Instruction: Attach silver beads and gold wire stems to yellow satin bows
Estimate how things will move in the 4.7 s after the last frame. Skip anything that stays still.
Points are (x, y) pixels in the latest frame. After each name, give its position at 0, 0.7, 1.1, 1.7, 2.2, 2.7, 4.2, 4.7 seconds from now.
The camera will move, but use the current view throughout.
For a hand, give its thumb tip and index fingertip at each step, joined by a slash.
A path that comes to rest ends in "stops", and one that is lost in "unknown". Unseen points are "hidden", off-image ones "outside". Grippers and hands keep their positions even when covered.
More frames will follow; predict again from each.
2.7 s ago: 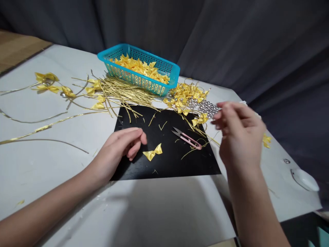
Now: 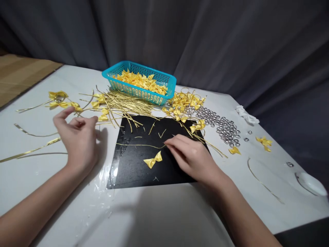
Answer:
gold wire stem: (144, 145) (156, 153) (155, 152) (154, 155) (153, 149) (152, 150) stops
left hand: (104, 118)/(89, 106) (158, 153)/(156, 162) (154, 149)/(156, 154) (156, 159)/(155, 159) (156, 151)/(154, 157) (155, 149)/(152, 155) (153, 152)/(153, 151) (152, 153)/(153, 153)
right hand: (170, 147)/(164, 147) (163, 152)/(156, 153) (159, 156)/(154, 157) (155, 155)/(157, 156) (154, 149)/(149, 150) (153, 151)/(153, 154) stops

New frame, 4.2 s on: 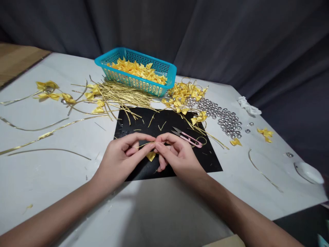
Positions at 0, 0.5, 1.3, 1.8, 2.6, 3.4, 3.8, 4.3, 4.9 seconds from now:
left hand: (153, 144)/(153, 143) (151, 145)/(153, 146) (157, 142)/(155, 151) (155, 142)/(154, 150) (154, 140)/(152, 150) (153, 141)/(152, 150) (154, 140)/(149, 152) (154, 141)/(153, 148) (153, 141)/(153, 148)
right hand: (153, 142)/(155, 147) (153, 142)/(155, 146) (155, 143)/(156, 146) (157, 143)/(157, 144) (158, 144)/(154, 146) (158, 147)/(154, 146) (159, 147)/(152, 147) (159, 145)/(157, 146) (163, 143)/(162, 146)

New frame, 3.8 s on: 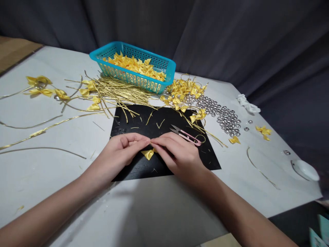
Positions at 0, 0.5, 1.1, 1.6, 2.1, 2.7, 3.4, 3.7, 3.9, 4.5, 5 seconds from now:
left hand: (152, 139)/(146, 150) (151, 139)/(151, 147) (151, 139)/(150, 147) (149, 137)/(148, 145) (152, 139)/(149, 149) (155, 141)/(156, 150) (154, 144)/(155, 147) (155, 148)/(154, 152) (155, 144)/(154, 150) (154, 140)/(150, 149) (148, 141)/(145, 144)
right hand: (156, 146)/(150, 145) (157, 143)/(154, 145) (161, 141)/(160, 144) (166, 137)/(166, 142) (156, 147)/(153, 143) (159, 145)/(154, 147) (159, 145)/(155, 146) (155, 146)/(154, 148) (152, 145)/(148, 140) (151, 142)/(153, 144) (150, 144)/(152, 145)

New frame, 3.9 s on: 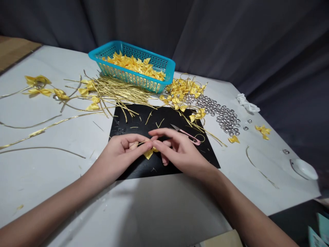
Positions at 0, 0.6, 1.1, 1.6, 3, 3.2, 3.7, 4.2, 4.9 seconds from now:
left hand: (154, 143)/(153, 150) (153, 140)/(150, 148) (147, 141)/(145, 143) (148, 140)/(148, 142) (152, 139)/(155, 143) (152, 139)/(154, 145) (150, 139)/(152, 148) (150, 137)/(151, 143) (149, 137)/(151, 144)
right hand: (151, 144)/(147, 139) (150, 141)/(153, 143) (149, 143)/(151, 145) (149, 142)/(151, 144) (155, 143)/(150, 145) (154, 145)/(147, 145) (154, 144)/(147, 145) (158, 138)/(157, 142) (162, 135)/(160, 138)

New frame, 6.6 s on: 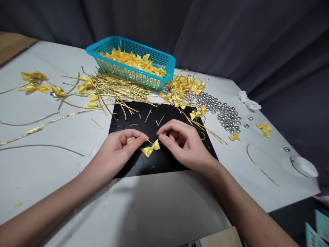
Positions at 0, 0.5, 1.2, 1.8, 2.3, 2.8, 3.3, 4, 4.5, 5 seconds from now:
gold wire stem: (151, 142) (151, 141) (151, 138) (155, 143) (153, 144) (153, 146) (152, 146) (153, 150) (152, 146) (152, 143)
yellow satin bow: (151, 148) (151, 148) (151, 148) (152, 159) stops
pink thread snips: (186, 133) (186, 133) (186, 133) (186, 133) (186, 133) (186, 133) (186, 133) (185, 132) (182, 126) (192, 113)
left hand: (150, 136)/(148, 145) (151, 136)/(148, 144) (150, 135)/(148, 144) (156, 143)/(155, 139) (155, 142)/(151, 151) (153, 147)/(151, 152) (153, 145)/(150, 151) (152, 151)/(148, 154) (155, 143)/(150, 152) (154, 140)/(150, 150)
right hand: (160, 136)/(158, 138) (158, 142)/(157, 146) (159, 136)/(158, 141) (157, 137)/(159, 146) (155, 140)/(156, 147) (154, 142)/(155, 149) (155, 146)/(151, 144) (175, 133)/(173, 133) (181, 125)/(181, 129) (185, 112)/(191, 118)

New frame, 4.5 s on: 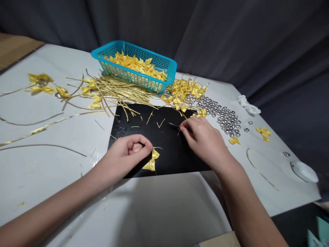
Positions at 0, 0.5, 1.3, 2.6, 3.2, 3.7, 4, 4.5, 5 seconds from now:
gold wire stem: (154, 148) (153, 146) (145, 130) (150, 139) (148, 146) (121, 162) (124, 168) (153, 168) (165, 152)
pink thread snips: (182, 129) (193, 116) (158, 141) (157, 150) (176, 133) (177, 136) stops
left hand: (156, 145)/(151, 154) (155, 142)/(151, 152) (144, 129)/(141, 139) (152, 138)/(148, 149) (150, 140)/(146, 149) (167, 202)/(164, 211) (181, 231)/(170, 230) (166, 206)/(163, 212) (165, 204)/(164, 209)
right hand: (182, 128)/(182, 132) (186, 115)/(191, 121) (154, 134)/(158, 154) (150, 137)/(155, 157) (173, 132)/(179, 135) (141, 158)/(152, 188) (134, 181)/(136, 194) (166, 136)/(168, 145) (185, 117)/(182, 112)

